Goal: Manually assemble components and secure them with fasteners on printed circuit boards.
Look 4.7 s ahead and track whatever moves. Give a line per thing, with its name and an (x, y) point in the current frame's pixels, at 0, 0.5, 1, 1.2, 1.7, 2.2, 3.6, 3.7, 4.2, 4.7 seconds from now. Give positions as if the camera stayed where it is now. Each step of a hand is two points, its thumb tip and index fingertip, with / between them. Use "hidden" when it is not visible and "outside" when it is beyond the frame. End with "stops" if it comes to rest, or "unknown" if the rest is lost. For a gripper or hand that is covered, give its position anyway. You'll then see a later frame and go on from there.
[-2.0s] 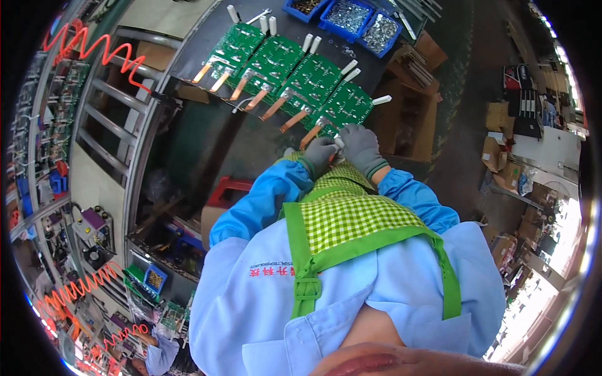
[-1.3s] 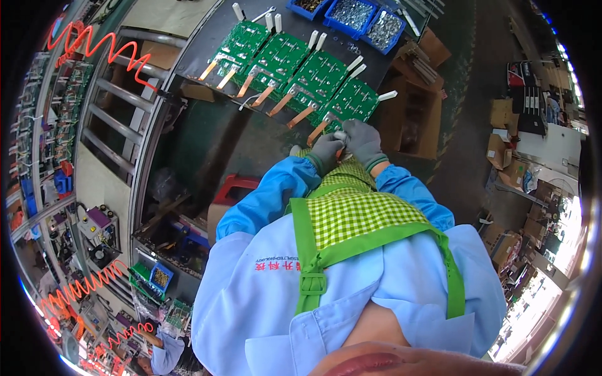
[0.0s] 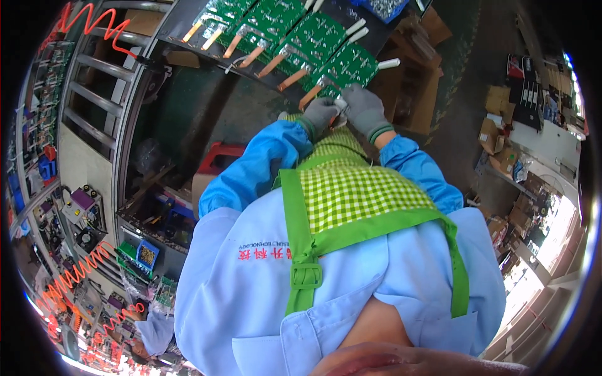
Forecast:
right hand: (342, 101)/(346, 97) (343, 106)/(345, 98) (346, 100)/(343, 92) (339, 103)/(334, 98) (349, 102)/(346, 94) (344, 102)/(342, 98) (341, 106)/(345, 98) (344, 104)/(348, 98) (347, 100)/(342, 96) (337, 99)/(344, 94)

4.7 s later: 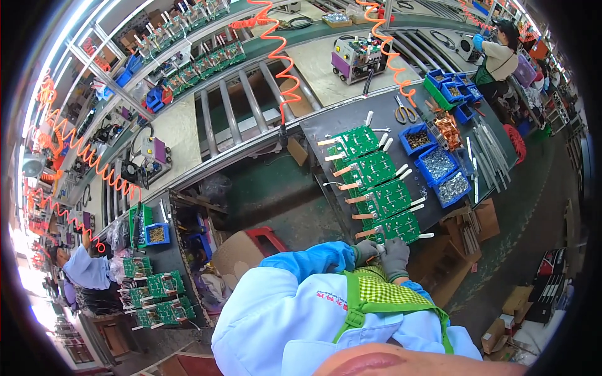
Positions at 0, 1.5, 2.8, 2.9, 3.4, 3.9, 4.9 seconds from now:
small silver wrench: (380, 130) (380, 130) (371, 98) (365, 93) (330, 94) (306, 126) (316, 161)
pneumatic screwdriver: hidden (430, 120) (431, 130) (434, 129) (470, 60) (355, 42) (361, 76)
left hand: (377, 254)/(381, 253) (342, 233)/(344, 235) (369, 109)/(371, 107) (365, 104)/(367, 103) (324, 99)/(336, 98) (312, 124)/(322, 124) (331, 152)/(337, 157)
right hand: (380, 248)/(387, 247) (411, 241)/(414, 244) (442, 151)/(442, 133) (444, 146)/(446, 129) (466, 47)/(475, 46) (356, 30)/(372, 28) (360, 85)/(370, 77)

